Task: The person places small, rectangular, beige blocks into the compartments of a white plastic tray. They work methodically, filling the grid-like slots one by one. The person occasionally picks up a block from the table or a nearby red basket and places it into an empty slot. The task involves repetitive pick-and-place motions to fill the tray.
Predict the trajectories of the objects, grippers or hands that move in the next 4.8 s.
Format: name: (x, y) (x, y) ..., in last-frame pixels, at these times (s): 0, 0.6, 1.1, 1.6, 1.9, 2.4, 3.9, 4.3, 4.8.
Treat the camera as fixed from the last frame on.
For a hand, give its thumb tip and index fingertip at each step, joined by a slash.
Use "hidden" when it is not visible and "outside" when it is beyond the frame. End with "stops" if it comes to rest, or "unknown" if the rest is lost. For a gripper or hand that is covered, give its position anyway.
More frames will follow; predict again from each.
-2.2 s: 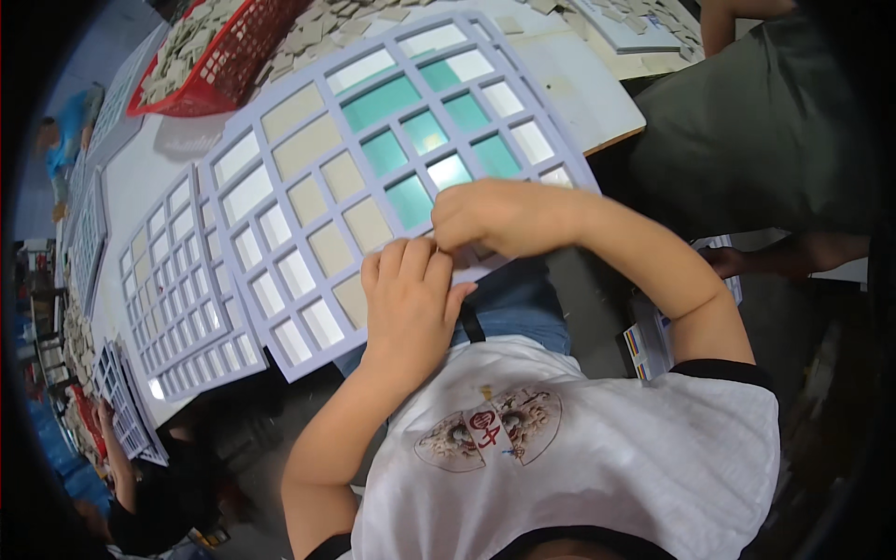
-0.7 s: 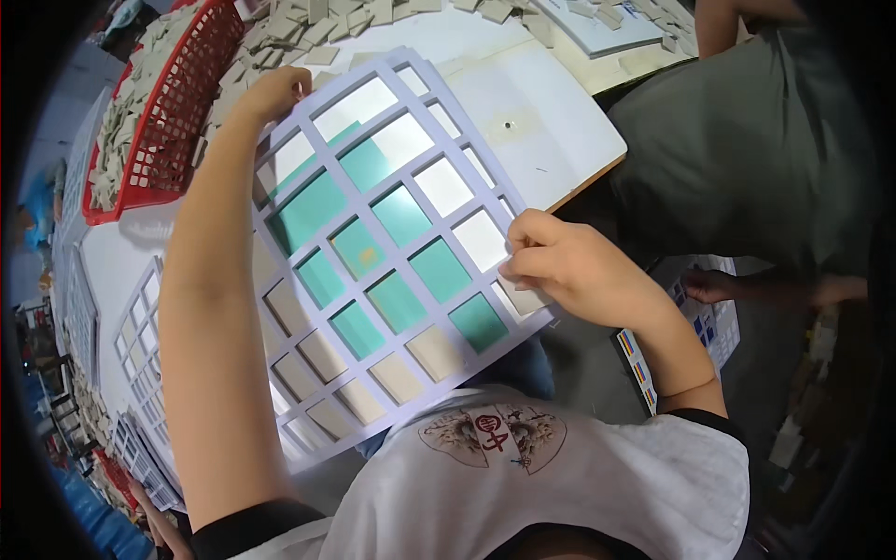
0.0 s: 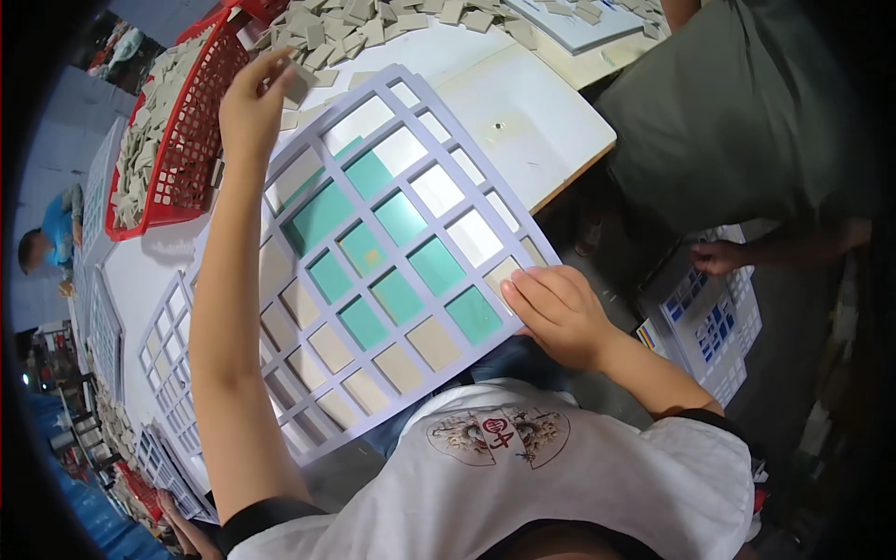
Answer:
white-backed plastic grid tray: (168, 357) (168, 357) (168, 357) (186, 377) (158, 351) (286, 359) (371, 280) stops
handful of beige tiles: hidden hidden hidden hidden hidden hidden (347, 52) (278, 44) (264, 260)
beige tile: (294, 84) (472, 312) (434, 340) (434, 340) (434, 340) hidden hidden hidden hidden
left hand: (292, 81)/(292, 59) (465, 300)/(458, 287) (254, 405)/(230, 390) (244, 390)/(234, 395) (178, 402)/(155, 390) (291, 391)/(238, 343) (364, 73)/(329, 51) (294, 55)/(280, 51) (261, 263)/(253, 256)
right hand: (520, 328)/(507, 292) (513, 324)/(501, 300) (494, 342)/(483, 308) (516, 316)/(505, 281) (515, 317)/(501, 287) (386, 272)/(373, 240) (362, 73)/(345, 47) (311, 66)/(269, 46) (351, 204)/(346, 198)

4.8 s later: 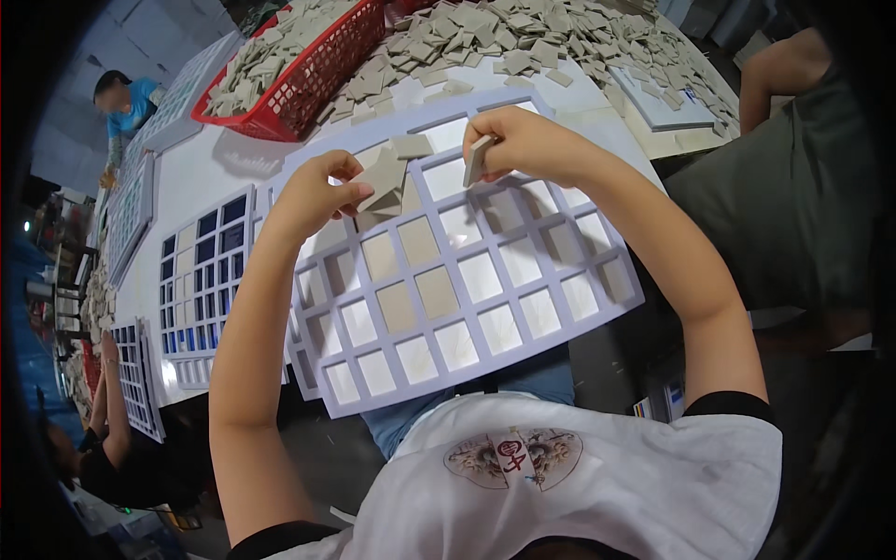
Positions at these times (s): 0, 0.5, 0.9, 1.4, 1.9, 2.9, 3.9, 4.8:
beige tile: (476, 160) (450, 346) (457, 349) (451, 341) stops
beige tile: hidden (397, 348) (422, 362) (409, 358) stops
beige tile: hidden (407, 151) (407, 151) (410, 123) (499, 334) hidden (490, 322) (490, 322)
beige tile: hidden hidden hidden hidden (412, 181) (540, 321) (530, 307) (530, 307)
beige tile: hidden hidden hidden hidden hidden (553, 97) (571, 307) (570, 293)
left hand: (368, 186)/(359, 180) (389, 335)/(404, 308) (421, 367)/(416, 348) (377, 187)/(364, 159) (406, 191)/(403, 163) (531, 354)/(536, 298) (364, 223)/(359, 189) (568, 283)/(591, 253)
right hand: (481, 166)/(474, 162) (460, 341)/(457, 331) (472, 343)/(464, 332) (408, 138)/(405, 121) (513, 326)/(511, 319) (556, 92)/(553, 83) (586, 339)/(576, 300) (596, 303)/(599, 262)

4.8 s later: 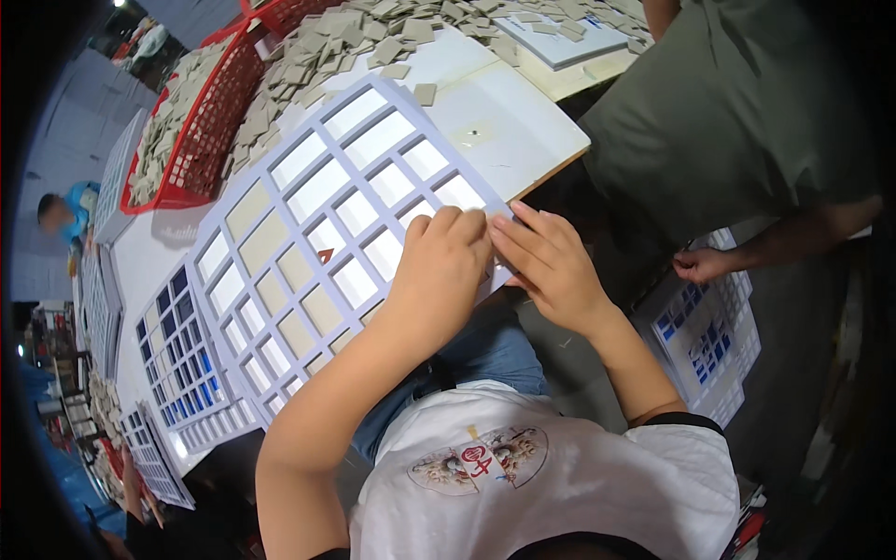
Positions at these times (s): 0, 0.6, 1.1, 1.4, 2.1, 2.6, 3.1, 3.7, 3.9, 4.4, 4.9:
blue-backed plastic grid tray: (182, 350) (182, 350) (178, 355) (169, 367) (263, 256) (329, 270) (323, 264) (310, 274) stops
handful of beige tiles: hidden hidden hidden hidden hidden (397, 55) (380, 62) (279, 241) (269, 223) (253, 249) (253, 249)
beige tile: hidden hidden hidden hidden hidden hidden hidden hidden hidden (265, 380) (296, 381)
left hand: (474, 266)/(490, 228) (209, 352)/(193, 332) (237, 379)/(225, 381) (205, 380)/(203, 388) (194, 405)/(179, 393) (239, 402)/(222, 379) (239, 398)/(225, 379) (288, 263)/(256, 213) (269, 258)/(256, 218) (281, 365)/(266, 339) (345, 407)/(294, 366)
right hand: (517, 277)/(500, 235) (522, 273)/(484, 230) (519, 291)/(495, 240) (372, 331)/(320, 246) (334, 161)/(317, 124) (397, 51)/(418, 22) (376, 70)/(380, 45) (311, 243)/(262, 241) (313, 231)/(280, 214) (319, 339)/(298, 327) (351, 364)/(321, 351)

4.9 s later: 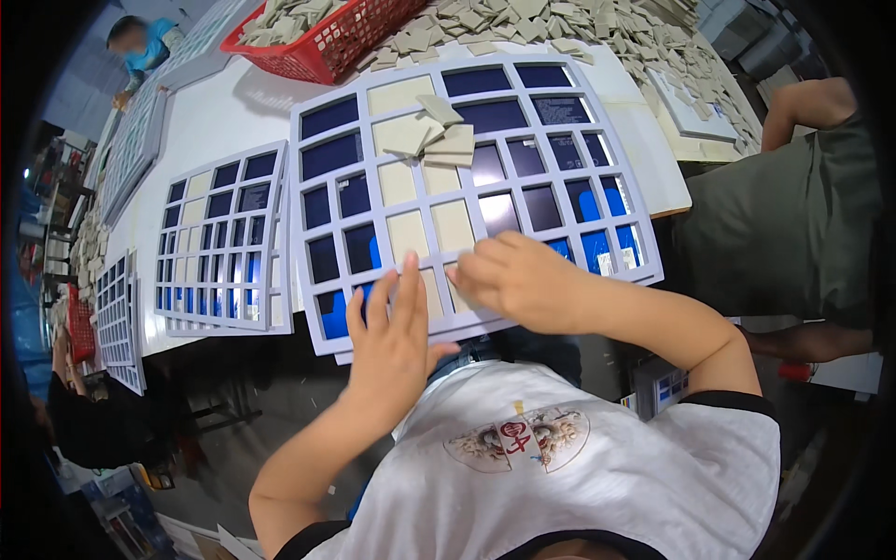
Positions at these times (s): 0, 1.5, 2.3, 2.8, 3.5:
handful of beige tiles: (431, 136) (431, 136) (443, 160) hidden hidden
beige tile: hidden hidden (396, 106) (601, 263) (601, 278)
beige tile: hidden hidden hidden (537, 124) (635, 265)
left hand: (443, 343)/(417, 280) (510, 336)/(518, 285) (395, 122)/(383, 83) (576, 252)/(577, 230) (569, 324)/(587, 271)
right hand: (485, 299)/(462, 275) (570, 291)/(566, 279) (449, 168)/(456, 125) (520, 119)/(508, 102) (636, 258)/(635, 251)

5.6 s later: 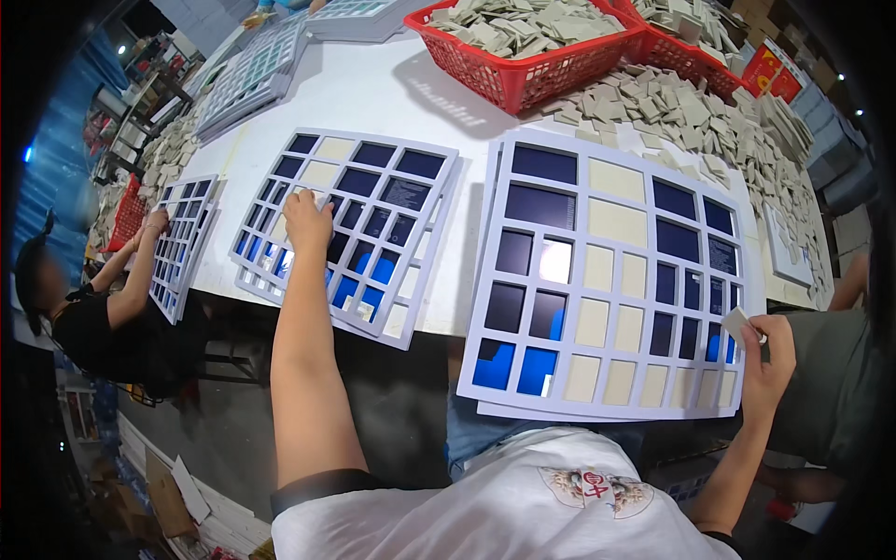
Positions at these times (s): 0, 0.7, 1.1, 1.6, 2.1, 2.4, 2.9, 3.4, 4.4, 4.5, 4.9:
blue-backed plastic grid tray: (343, 224) (339, 224) (285, 182) (540, 194) (592, 249) (609, 249) (606, 265) stops
handful of beige tiles: hidden hidden hidden hidden hidden (700, 167) (714, 179) (724, 248) (671, 289) stops
beige tile: (738, 326) (704, 288) (718, 303) (780, 329) (732, 211) hidden hidden hidden hidden hidden hidden
beige tile: hidden hidden hidden hidden hidden hidden hidden hidden (563, 307) (557, 330) (554, 338)
beige tile: hidden hidden hidden hidden hidden hidden hidden hidden (645, 253) (651, 254) (616, 353)
left hand: (330, 207)/(310, 195) (325, 213)/(284, 166) (255, 172)/(205, 136) (482, 135)/(386, 52) (575, 243)/(483, 160) (575, 274)/(502, 193) (582, 220)/(562, 136) (667, 278)/(666, 187) (560, 308)/(576, 279) (558, 333)/(568, 306) (554, 350)/(557, 315)
right hand: (753, 329)/(755, 322) (722, 294)/(715, 276) (730, 303)/(727, 288) (780, 326)/(792, 302) (732, 212)/(732, 207) (687, 162)/(693, 165) (698, 171)/(703, 173) (672, 231)/(674, 234) (655, 247)/(656, 238) (659, 255)/(659, 245) (625, 335)/(625, 327)

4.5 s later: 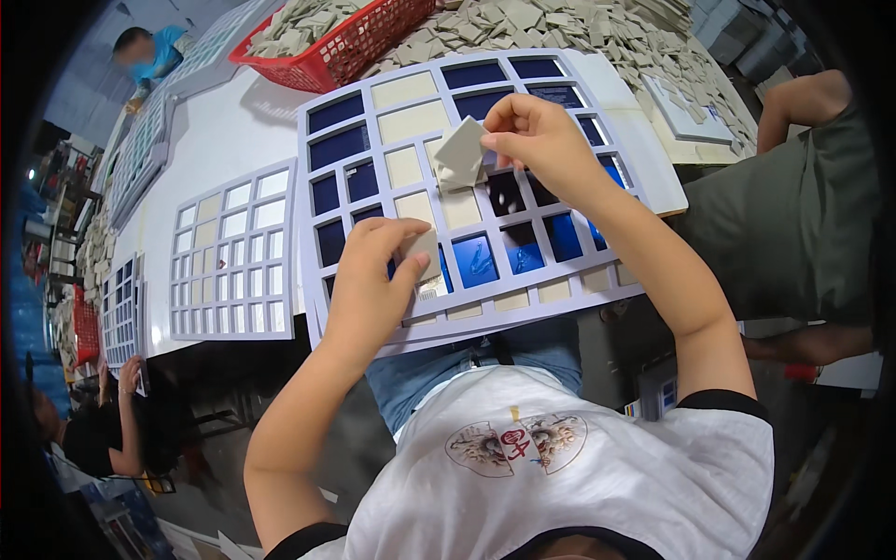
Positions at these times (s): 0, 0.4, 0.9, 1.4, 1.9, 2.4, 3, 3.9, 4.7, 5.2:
blue-backed plastic grid tray: hidden hidden hidden (227, 215) (227, 215) (227, 215) (227, 215) (227, 215) (210, 203) (379, 184)
beige tile: (421, 255) (427, 263) (433, 271) (431, 274) (431, 274) (431, 274) (431, 274) (431, 274) (431, 274) hidden
beige tile: (463, 147) (472, 251) (477, 261) (477, 261) (477, 261) (477, 261) (477, 261) (477, 261) (477, 261) hidden
beige tile: hidden hidden hidden (463, 166) (510, 219) (528, 246) (524, 250) (524, 250) (524, 250) hidden
beige tile: hidden hidden hidden (523, 128) (563, 239) (566, 239) (566, 239) (566, 239) (566, 239) hidden
beige tile: hidden hidden hidden hidden (477, 163) (477, 163) (561, 183) (603, 229) (603, 229) hidden
beige tile: hidden hidden hidden hidden hidden (584, 109) (661, 107) (617, 225) (634, 223) hidden
left hand: (416, 256)/(416, 228) (425, 273)/(412, 241) (423, 276)/(410, 251) (461, 178)/(453, 132) (489, 212)/(492, 194) (508, 257)/(503, 250) (532, 198)/(560, 160) (375, 206)/(358, 157) (233, 240)/(219, 245) (531, 154)/(505, 145)
right hand: (485, 146)/(485, 139) (488, 234)/(486, 226) (470, 202)/(464, 181) (526, 128)/(531, 119) (566, 241)/(571, 235) (594, 107)/(599, 99) (664, 123)/(662, 94) (635, 229)/(635, 211) (639, 203)/(635, 167) (618, 106)/(547, 103)

